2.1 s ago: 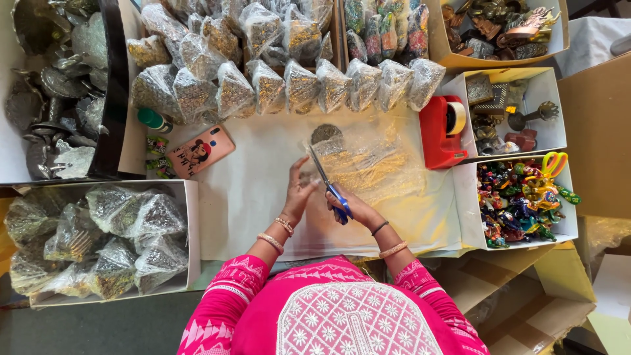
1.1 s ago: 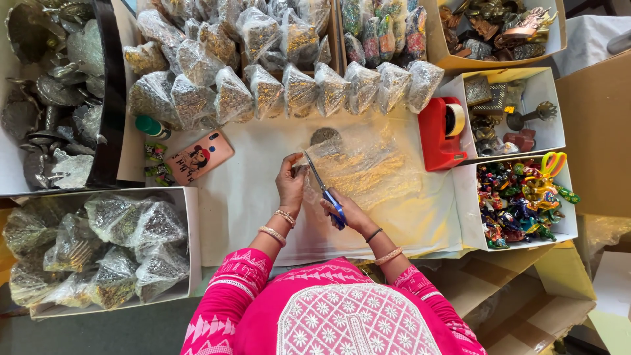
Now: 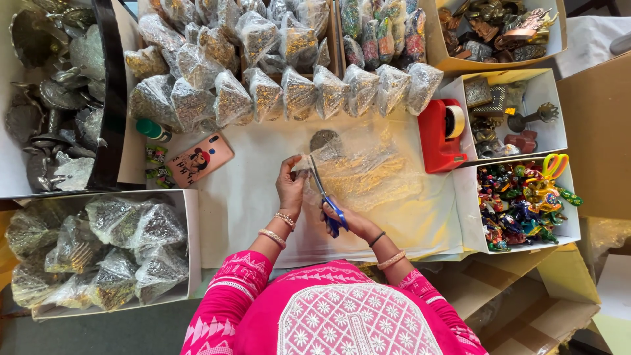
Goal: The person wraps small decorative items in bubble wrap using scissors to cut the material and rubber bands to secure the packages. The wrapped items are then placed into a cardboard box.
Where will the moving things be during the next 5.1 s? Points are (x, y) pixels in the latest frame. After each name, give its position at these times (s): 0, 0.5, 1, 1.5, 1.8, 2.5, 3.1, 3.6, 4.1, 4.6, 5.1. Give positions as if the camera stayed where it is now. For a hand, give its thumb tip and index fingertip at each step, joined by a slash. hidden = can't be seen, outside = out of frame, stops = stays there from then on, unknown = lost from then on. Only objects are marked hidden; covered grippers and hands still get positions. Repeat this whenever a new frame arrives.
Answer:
blue-handled scissors: (326, 198) (326, 197) (327, 190) (389, 197) (424, 223) stops
clear bubble wrap sheet: (361, 174) (360, 174) (358, 174) (360, 187) stops
small bubble wrap scrap: hidden hidden hidden hidden hidden (386, 226) (500, 330) hidden hidden hidden hidden
left hand: (307, 172)/(300, 157) (308, 171)/(300, 156) (310, 173)/(301, 158) (290, 181)/(283, 166) (299, 227)/(304, 214) (390, 233)/(396, 219) (348, 235)/(359, 219) (315, 228)/(319, 227) (307, 223)/(304, 214) (300, 218)/(299, 201) (293, 218)/(290, 201)
right hand: (325, 206)/(323, 208) (322, 203)/(325, 207) (321, 196)/(326, 201) (384, 203)/(383, 202) (417, 223)/(437, 222) (394, 224)/(386, 212) (513, 338)/(516, 342) (450, 293)/(443, 289) (499, 325)/(494, 330) (468, 303)/(490, 304) (482, 312)/(495, 316)

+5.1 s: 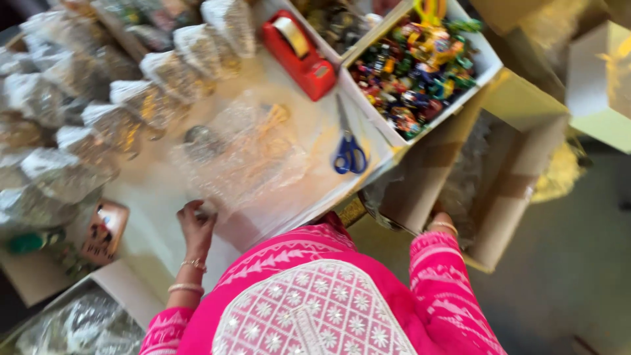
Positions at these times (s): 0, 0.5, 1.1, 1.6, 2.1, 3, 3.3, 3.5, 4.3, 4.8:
clear bubble wrap sheet: (244, 158) (244, 158) (238, 182) (241, 172) (224, 175) (198, 186) (206, 167) (213, 157) (213, 157) (215, 152)
round metal ornament: (202, 144) (202, 144) (202, 144) (202, 144) (202, 144) (195, 139) (239, 106) (253, 99) (205, 157) (202, 153)
bundle of white bands: (268, 124) (268, 124) (268, 124) (260, 127) (265, 112) (247, 114) stops
left hand: (214, 214)/(199, 202) (219, 213)/(198, 201) (206, 242)/(205, 226) (223, 200)/(207, 171) (214, 193)/(193, 172) (204, 220)/(177, 193) (208, 206)/(180, 174) (210, 195)/(182, 157) (209, 192)/(183, 151) (170, 160)/(140, 156)
right hand: (459, 188)/(473, 185) (470, 167)/(467, 171) (283, 165)/(277, 148) (261, 128)/(259, 117) (242, 148)/(239, 113) (209, 135)/(197, 119) (241, 118)/(241, 106) (255, 117)/(254, 98) (222, 159)/(212, 158) (219, 159)/(202, 155)

